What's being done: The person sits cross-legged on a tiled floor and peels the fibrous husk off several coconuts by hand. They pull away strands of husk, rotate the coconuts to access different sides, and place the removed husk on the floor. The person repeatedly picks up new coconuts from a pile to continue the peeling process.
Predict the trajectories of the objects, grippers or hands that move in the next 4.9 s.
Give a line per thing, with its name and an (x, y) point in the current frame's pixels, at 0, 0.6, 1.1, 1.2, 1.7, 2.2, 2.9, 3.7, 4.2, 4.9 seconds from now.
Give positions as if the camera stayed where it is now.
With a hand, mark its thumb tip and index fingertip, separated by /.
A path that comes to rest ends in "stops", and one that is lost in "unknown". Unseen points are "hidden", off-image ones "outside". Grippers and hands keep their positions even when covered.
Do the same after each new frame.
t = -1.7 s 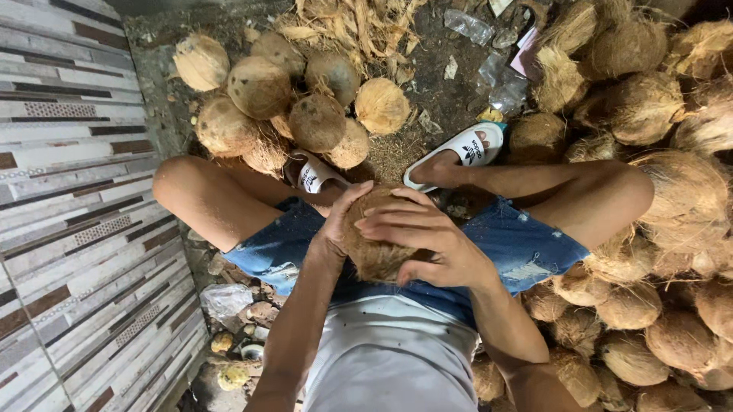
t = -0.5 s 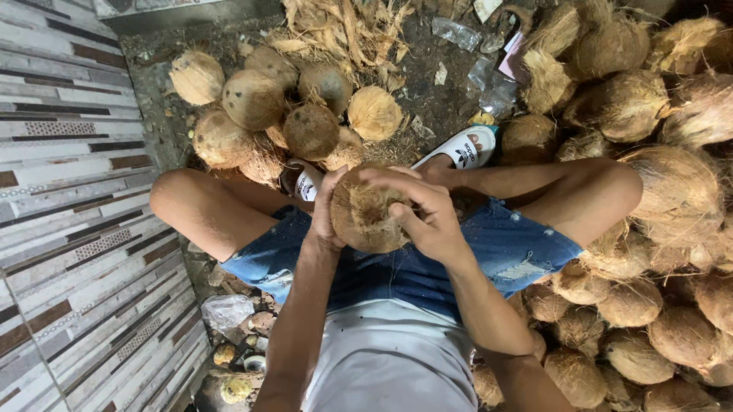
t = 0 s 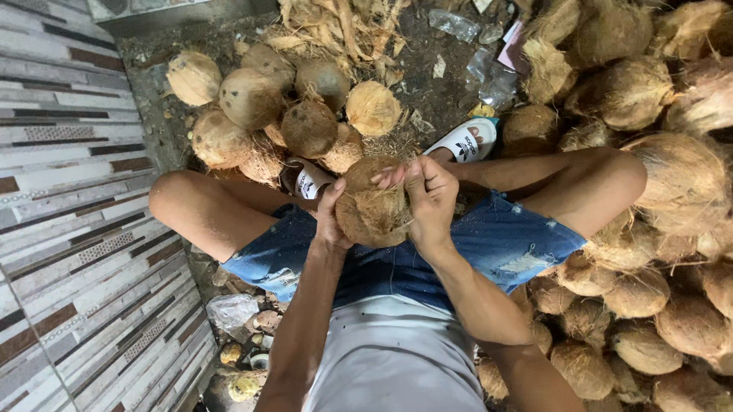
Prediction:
brown coconut with husk tuft: (373, 203) (372, 198) (376, 210) (370, 211) (377, 206) (356, 197) (354, 231) (318, 171) (345, 184) (354, 219)
small strip of coconut husk: hidden hidden hidden hidden hidden (395, 177) (460, 140) (398, 114) (339, 9) hidden
left hand: (344, 169)/(371, 169) (334, 155)/(369, 154) (329, 190)/(368, 191) (324, 190)/(368, 189) (339, 192)/(373, 185) (311, 174)/(355, 169) (323, 201)/(342, 188) (276, 159)/(298, 156) (309, 174)/(345, 172) (318, 212)/(342, 212)
right hand: (411, 161)/(392, 186) (427, 202)/(400, 219) (379, 265)/(365, 251) (381, 278)/(363, 244) (409, 217)/(388, 230) (419, 180)/(396, 172) (465, 127)/(441, 123) (405, 131)/(390, 109) (354, 30)/(333, 4) (311, 55)/outside

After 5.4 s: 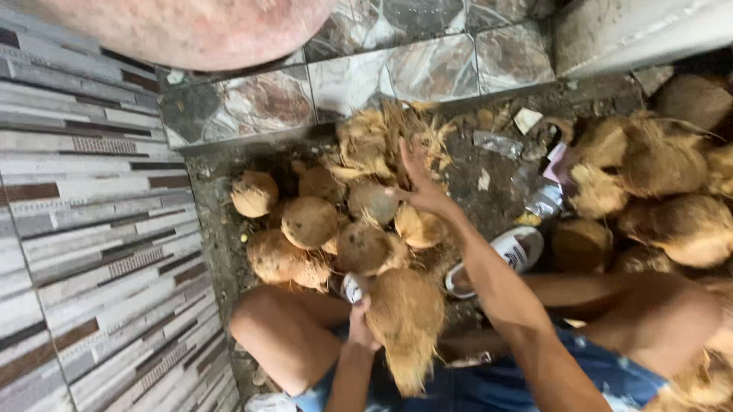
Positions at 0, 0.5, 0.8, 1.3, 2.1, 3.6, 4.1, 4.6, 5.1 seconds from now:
brown coconut with husk tuft: (405, 316) (418, 323) (443, 349) (436, 367) (423, 358) (419, 350) (426, 359) (434, 381) (436, 373)
left hand: (371, 303)/(399, 300) (358, 317)/(377, 282) (349, 386)/(381, 325) (365, 348)/(418, 324) (373, 357)/(390, 321) (362, 346)/(385, 311) (373, 357)/(388, 314) (387, 369)/(403, 320) (381, 354)/(399, 318)
right hand: (385, 195)/(403, 142) outside/(466, 310) (465, 372)/(478, 295) (454, 406)/(452, 358) (495, 352)/(480, 354) (481, 344)/(476, 337) (505, 350)/(492, 339) (493, 374)/(489, 365) (522, 374)/(495, 356)

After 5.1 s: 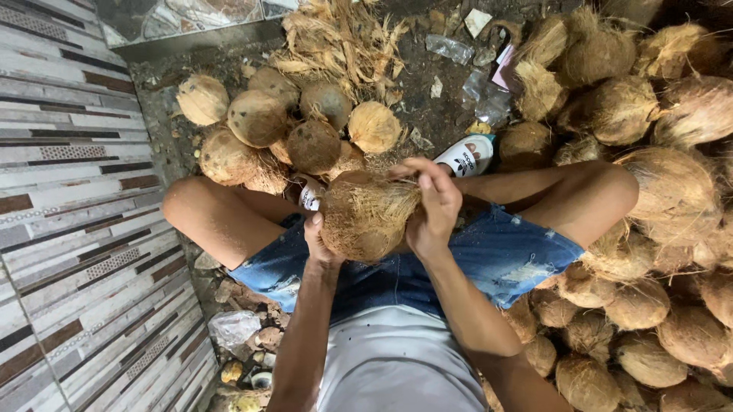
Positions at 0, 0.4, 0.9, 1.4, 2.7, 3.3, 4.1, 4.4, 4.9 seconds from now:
brown coconut with husk tuft: (363, 216) (352, 215) (352, 211) (355, 209) (357, 182) (365, 188) (355, 192) (371, 190) (360, 189)
tuft of coconut husk: hidden hidden hidden hidden hidden hidden hidden (386, 225) (397, 196)
left hand: (318, 216)/(339, 192) (302, 213)/(326, 196) (306, 214)/(325, 192) (308, 216)/(326, 188) (332, 197)/(329, 170) (307, 192)/(352, 171) (307, 185)/(338, 171) (324, 191)/(358, 174) (312, 189)/(349, 170)
right hand: (428, 178)/(405, 170) (403, 211)/(386, 185) (402, 197)/(388, 178) (412, 182)/(398, 166) (386, 190)/(370, 201) (394, 195)/(378, 210) (382, 244)/(374, 234) (408, 195)/(391, 212) (441, 169)/(402, 177)

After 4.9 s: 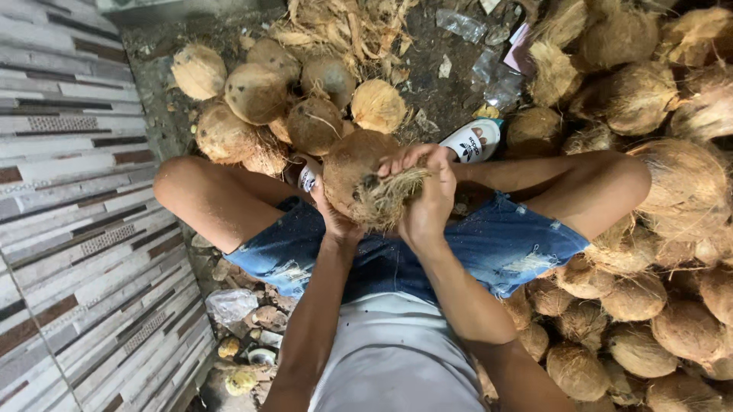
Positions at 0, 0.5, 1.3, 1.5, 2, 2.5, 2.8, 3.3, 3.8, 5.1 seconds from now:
brown coconut with husk tuft: (363, 177) (359, 179) (340, 176) (337, 168) (330, 154) (329, 146) (330, 151) (325, 149) (329, 154) (330, 164)
tuft of coconut husk: (401, 187) (407, 187) (397, 163) (396, 152) (367, 90) outside outside hidden hidden hidden
left hand: (313, 176)/(352, 156) (318, 174)/(351, 158) (292, 169)/(322, 154) (287, 162)/(319, 148) (282, 143)/(312, 137) (292, 142)/(310, 138) (295, 147)/(314, 146) (290, 149)/(304, 138) (277, 138)/(303, 130) (320, 175)/(291, 152)
right hand: (450, 161)/(409, 168) (448, 148)/(413, 171) (376, 186)/(368, 145) (371, 169)/(365, 140) (352, 89)/(345, 63) (324, 7)/outside (308, 53)/outside (357, 31)/(312, 2) (375, 113)/(357, 88) (373, 188)/(381, 173)

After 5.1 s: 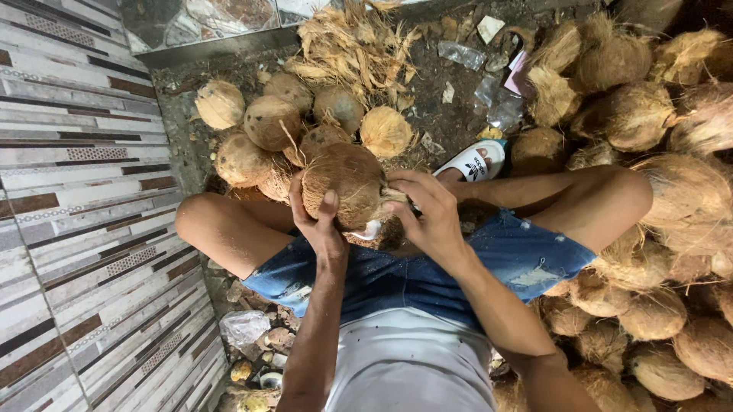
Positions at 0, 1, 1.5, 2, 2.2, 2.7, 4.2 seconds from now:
brown coconut with husk tuft: (342, 187) (381, 222) (374, 222) (363, 210) (371, 216) (368, 209) (379, 217)
left hand: (333, 197)/(306, 176) (325, 217)/(366, 203) (328, 232)/(349, 207) (328, 244)/(335, 193) (324, 225)/(349, 202) (342, 217)/(351, 190) (337, 187)/(370, 184)
right hand: (383, 209)/(390, 195) (446, 223)/(423, 221) (454, 171)/(448, 151) (401, 184)/(392, 163) (412, 188)/(396, 172) (399, 203)/(400, 156) (415, 184)/(402, 175)

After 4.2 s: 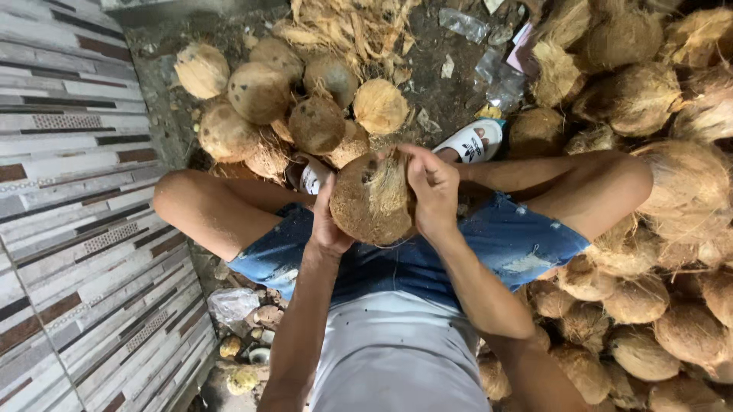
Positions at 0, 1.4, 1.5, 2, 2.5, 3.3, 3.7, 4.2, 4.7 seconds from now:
brown coconut with husk tuft: (373, 199) (376, 180) (382, 178) (371, 195) (376, 193) (383, 180) (391, 183) (396, 183) (388, 181)
left hand: (329, 167)/(365, 164) (334, 147)/(354, 146) (346, 150)/(353, 149) (344, 177)/(367, 168) (353, 171)/(374, 165) (357, 153)/(382, 148) (367, 158)/(389, 156) (374, 153)/(392, 150) (355, 159)/(392, 153)
right hand: (412, 165)/(399, 156) (441, 154)/(426, 168) (431, 169)/(413, 181) (369, 247)/(357, 217) (410, 203)/(390, 212) (392, 221)/(386, 158) (432, 186)/(408, 190) (457, 184)/(426, 200) (468, 146)/(443, 167)

